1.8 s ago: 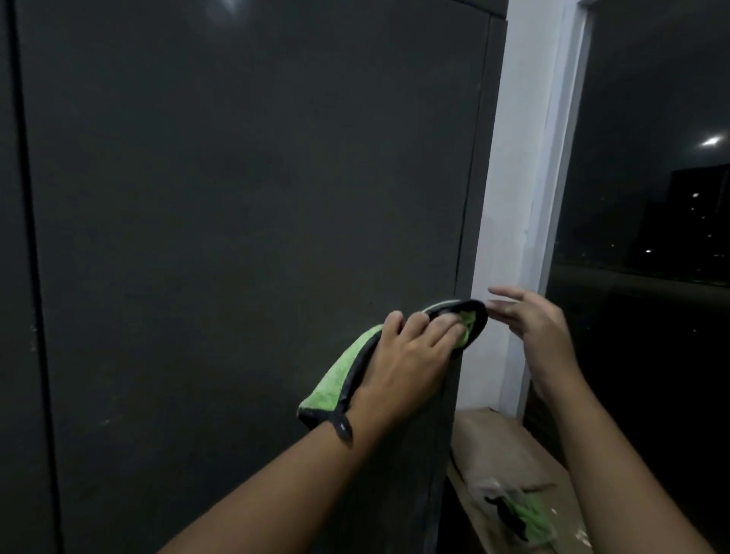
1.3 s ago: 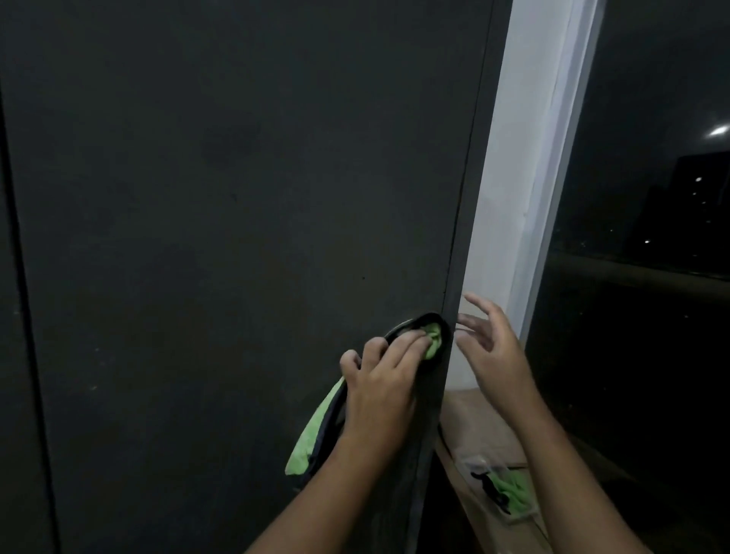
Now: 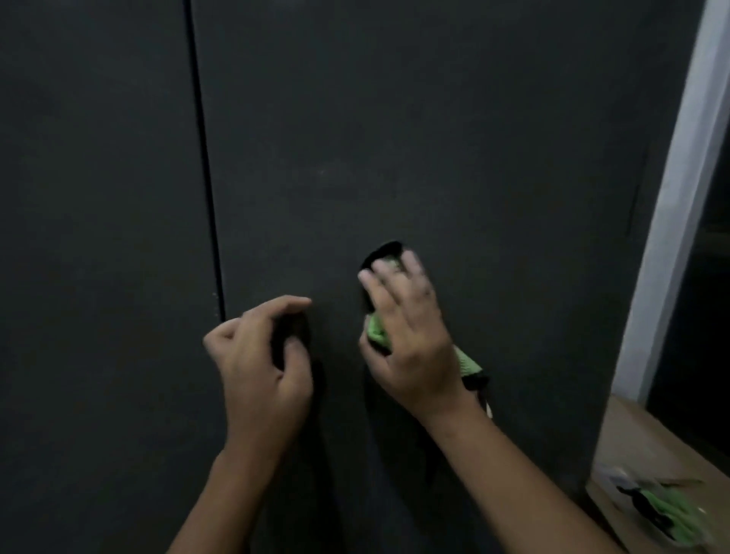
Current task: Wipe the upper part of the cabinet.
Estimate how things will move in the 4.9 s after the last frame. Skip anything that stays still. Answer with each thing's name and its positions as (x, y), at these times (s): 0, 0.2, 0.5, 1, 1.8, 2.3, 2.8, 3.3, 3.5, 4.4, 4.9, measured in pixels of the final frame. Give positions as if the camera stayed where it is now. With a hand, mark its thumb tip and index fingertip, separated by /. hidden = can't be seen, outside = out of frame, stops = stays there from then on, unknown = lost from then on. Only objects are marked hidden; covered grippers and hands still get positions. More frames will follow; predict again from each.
green and gray cleaning cloth: (411, 337) (351, 396) (309, 320) (222, 458) (209, 478) (341, 463) (280, 411) (289, 545) (285, 501) (483, 488) (397, 403)
left hand: (290, 341)/(302, 302) (195, 351)/(204, 319) (107, 354)/(110, 324) (42, 405)/(45, 377) (62, 445)/(59, 401) (212, 464)/(222, 415) (175, 449)/(175, 413) (169, 507)/(182, 475) (177, 513)/(193, 482) outside/(384, 480) (299, 464)/(303, 422)
right hand: (372, 314)/(373, 271) (285, 400)/(264, 369) (273, 295)/(254, 270) (163, 469)/(149, 462) (190, 445)/(161, 426) (329, 436)/(310, 415) (252, 385)/(229, 357) (262, 533)/(245, 521) (298, 460)/(280, 433) (521, 439)/(544, 404) (350, 410)/(341, 373)

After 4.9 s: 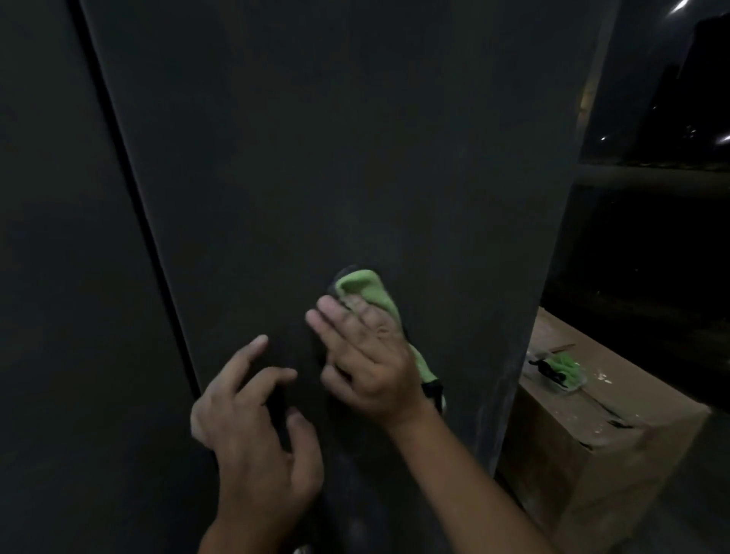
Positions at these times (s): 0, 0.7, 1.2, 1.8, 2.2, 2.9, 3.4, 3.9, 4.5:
green and gray cleaning cloth: (386, 326) (485, 384) (503, 393) (494, 405) (492, 324) (428, 438) (445, 459) (491, 421) (435, 422)
left hand: (297, 411)/(290, 366) (417, 426)/(417, 373) (450, 444)/(459, 390) (437, 441)/(445, 393) (423, 452)/(435, 396) (383, 502)/(403, 443) (404, 505)/(417, 454) (427, 508)/(435, 464) (411, 509)/(429, 493)
right hand: (332, 344)/(320, 306) (500, 347)/(546, 333) (504, 365)/(546, 337) (504, 374)/(524, 349) (483, 319)/(488, 283) (431, 431)/(417, 414) (461, 425)/(475, 403) (492, 406)/(499, 378) (429, 410)/(434, 385)

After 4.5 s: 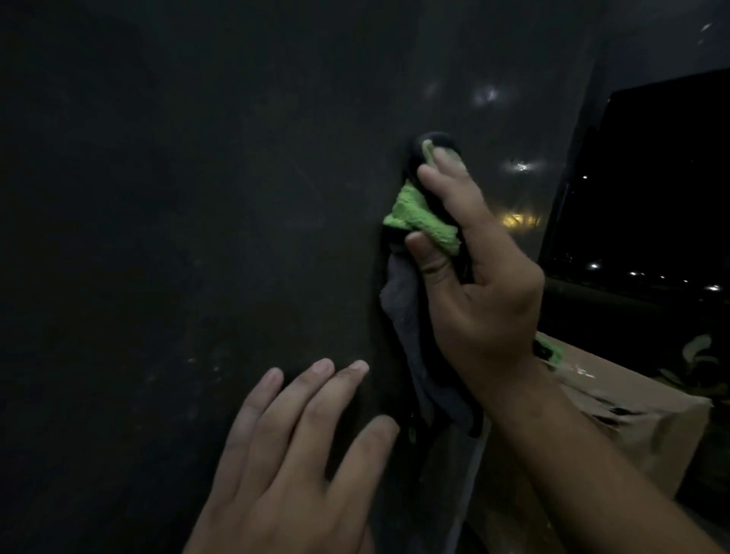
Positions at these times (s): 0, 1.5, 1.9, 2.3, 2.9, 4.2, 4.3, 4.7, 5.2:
green and gray cleaning cloth: (422, 268) (222, 488) outside outside outside outside outside outside outside
left hand: (356, 458)/(391, 446) outside outside unknown
right hand: (416, 228)/(431, 177) (254, 385)/(150, 278) outside outside outside outside outside outside outside

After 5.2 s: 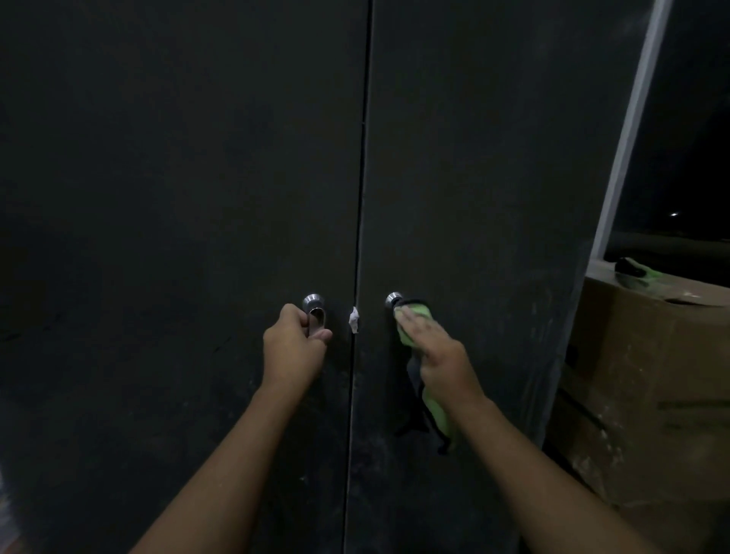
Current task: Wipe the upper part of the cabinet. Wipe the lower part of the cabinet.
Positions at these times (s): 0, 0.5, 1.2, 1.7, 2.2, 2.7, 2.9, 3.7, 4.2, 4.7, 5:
green and gray cleaning cloth: (424, 372) (452, 401) (472, 520) (538, 500) (536, 315) (494, 286) (482, 324) (470, 269) (402, 296) (402, 173) (365, 265)
left hand: (322, 331)/(310, 328) (323, 334)/(310, 330) (479, 470)/(471, 456) (546, 432)/(556, 446) (501, 280)/(504, 267) (425, 324)/(434, 307) (415, 334)/(429, 317) (364, 324)/(387, 296) (338, 312)/(338, 305) (330, 321)/(336, 315) (331, 319)/(321, 301)
right hand: (433, 362)/(401, 313) (441, 382)/(410, 344) (485, 434)/(483, 420) (530, 498)/(569, 425) (550, 303)/(565, 280) (488, 286)/(497, 257) (486, 327)/(478, 300) (474, 261)/(464, 238) (409, 299)/(386, 282) (410, 173)/(390, 143) (374, 265)/(346, 246)

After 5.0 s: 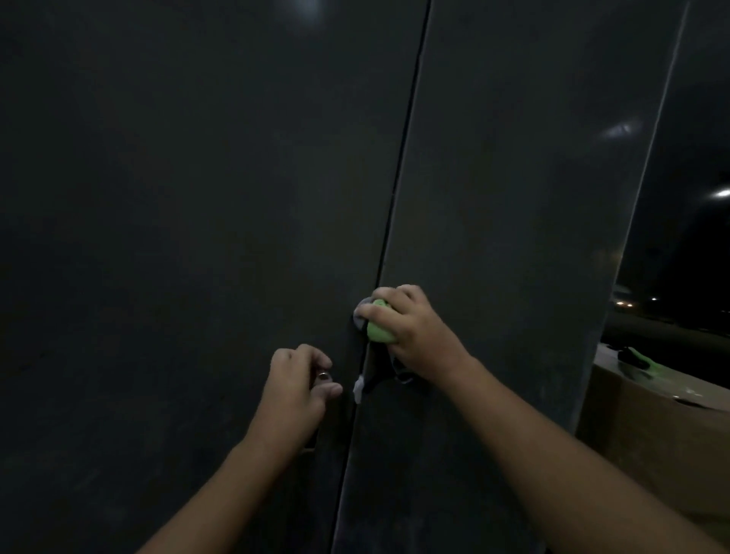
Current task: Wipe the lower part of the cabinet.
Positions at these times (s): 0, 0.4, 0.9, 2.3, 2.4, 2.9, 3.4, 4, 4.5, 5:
green and gray cleaning cloth: (379, 331) (334, 354) (269, 272) (251, 406) (243, 444) (266, 399) (259, 426) (60, 392) (156, 462) (132, 462)
left hand: (338, 387)/(330, 367) (314, 415)/(304, 414) (287, 258)/(282, 255) (276, 418)/(293, 382) (251, 467)/(287, 429) (289, 397)/(295, 365) (273, 446)/(297, 409) (68, 375)/(39, 352) (184, 460)/(193, 421) (146, 467)/(149, 416)
right hand: (388, 332)/(362, 309) (337, 351)/(318, 340) (241, 291)/(263, 236) (314, 383)/(304, 404) (314, 383)/(305, 407) (321, 379)/(304, 409) (311, 425)/(302, 432) (268, 465)/(251, 422) (295, 413)/(284, 356) (277, 450)/(274, 371)

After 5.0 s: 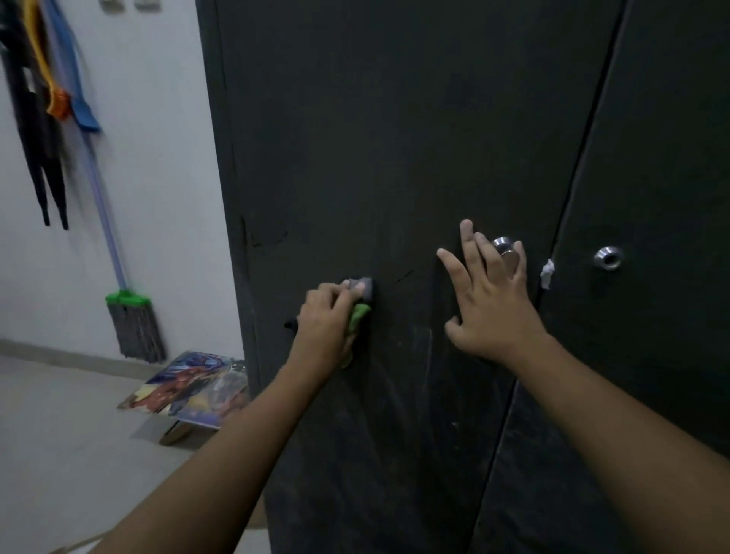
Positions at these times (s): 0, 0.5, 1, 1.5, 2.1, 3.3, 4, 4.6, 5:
green and gray cleaning cloth: (348, 315) (264, 292) (255, 330) (322, 361) (313, 327) (390, 308) (438, 313) (496, 365) (551, 350)
left hand: (357, 321)/(356, 283) (263, 276)/(243, 268) (241, 308)/(226, 316) (339, 386)/(344, 341) (318, 330)/(310, 297) (397, 311)/(402, 279) (450, 325)/(464, 288) (498, 362)/(503, 330) (559, 363)/(560, 341)
right hand: (458, 323)/(452, 254) (439, 303)/(436, 248) (372, 294)/(366, 236) (385, 296)/(367, 239) (378, 297)/(366, 240) (495, 267)/(474, 248) (496, 266)/(477, 243) (548, 357)/(535, 302) (542, 376)/(552, 317)

